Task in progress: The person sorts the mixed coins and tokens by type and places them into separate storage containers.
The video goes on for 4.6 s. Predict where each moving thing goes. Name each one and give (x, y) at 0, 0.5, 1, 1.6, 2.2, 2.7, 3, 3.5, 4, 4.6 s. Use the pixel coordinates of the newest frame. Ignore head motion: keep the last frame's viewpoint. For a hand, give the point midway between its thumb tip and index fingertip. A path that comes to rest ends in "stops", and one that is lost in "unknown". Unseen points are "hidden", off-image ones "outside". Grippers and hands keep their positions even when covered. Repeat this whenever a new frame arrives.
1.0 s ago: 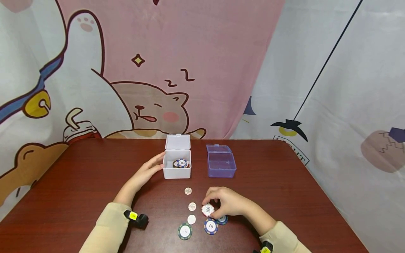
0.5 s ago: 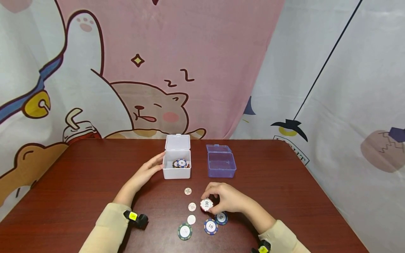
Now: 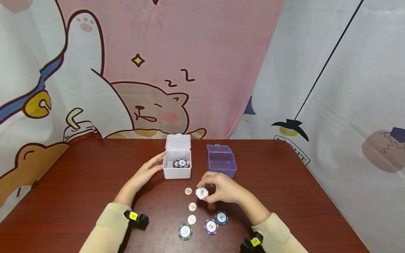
white and red poker chip: (202, 193) (195, 178) (188, 164) (184, 158) (183, 158) (185, 163) stops
right hand: (205, 194) (198, 179) (191, 166) (187, 159) (185, 160) (186, 157) (187, 159) (186, 173) (183, 190) (184, 211)

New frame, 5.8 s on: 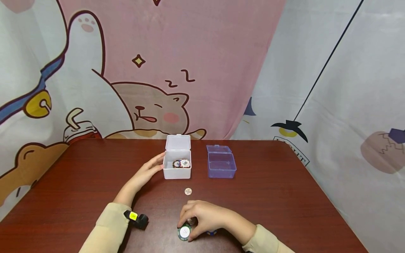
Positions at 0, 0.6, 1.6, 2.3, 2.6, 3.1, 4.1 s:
green poker chip: (185, 232) (184, 232) (186, 214) (185, 193) (185, 186) (186, 171) (185, 158)
right hand: (187, 236) (187, 235) (189, 216) (188, 196) (188, 188) (188, 173) (187, 158)

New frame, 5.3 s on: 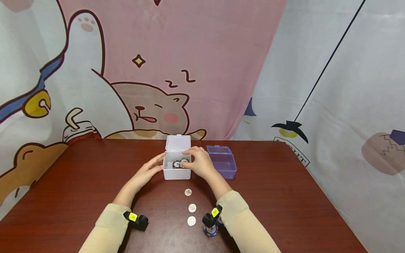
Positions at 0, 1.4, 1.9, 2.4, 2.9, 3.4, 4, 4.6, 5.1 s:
blue poker chip marked 10: (211, 230) (211, 230) (211, 230) (211, 230) (211, 230) (211, 228) (210, 228) (207, 223) (200, 204)
right hand: (185, 159) (194, 188) (198, 203) (204, 217) (212, 228) (213, 231) (213, 232) (210, 226) (202, 206)

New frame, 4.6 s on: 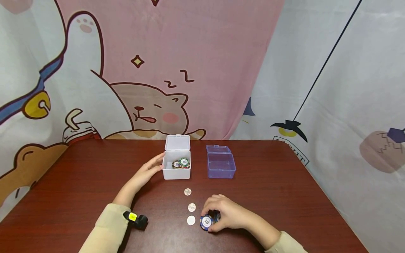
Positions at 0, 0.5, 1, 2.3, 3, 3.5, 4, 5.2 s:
blue poker chip marked 10: (206, 222) (199, 203) (195, 188) (183, 158) (183, 162) stops
right hand: (209, 225) (202, 205) (197, 190) (186, 159) (185, 159) (186, 161) (193, 175) (211, 210)

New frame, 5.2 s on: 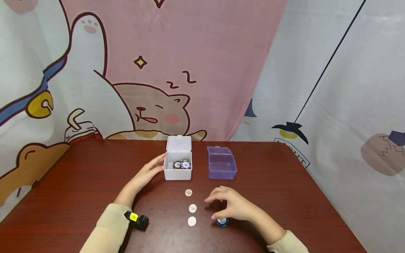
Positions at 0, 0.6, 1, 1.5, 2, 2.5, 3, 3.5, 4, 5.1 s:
teal-blue poker chip: (222, 221) (221, 219) (221, 219) (221, 219) (218, 206) (209, 191) (201, 180) (194, 168) (189, 161) (185, 159)
right hand: (212, 211) (221, 220) (223, 222) (223, 222) (219, 208) (211, 193) (203, 181) (196, 170) (191, 162) (186, 159)

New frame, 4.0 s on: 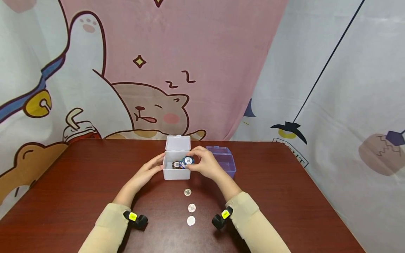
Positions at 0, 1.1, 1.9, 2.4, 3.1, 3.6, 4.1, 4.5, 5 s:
right hand: (190, 162) (186, 159) (187, 156) (194, 153) (210, 150) (226, 150) (239, 154) (242, 158) (239, 160)

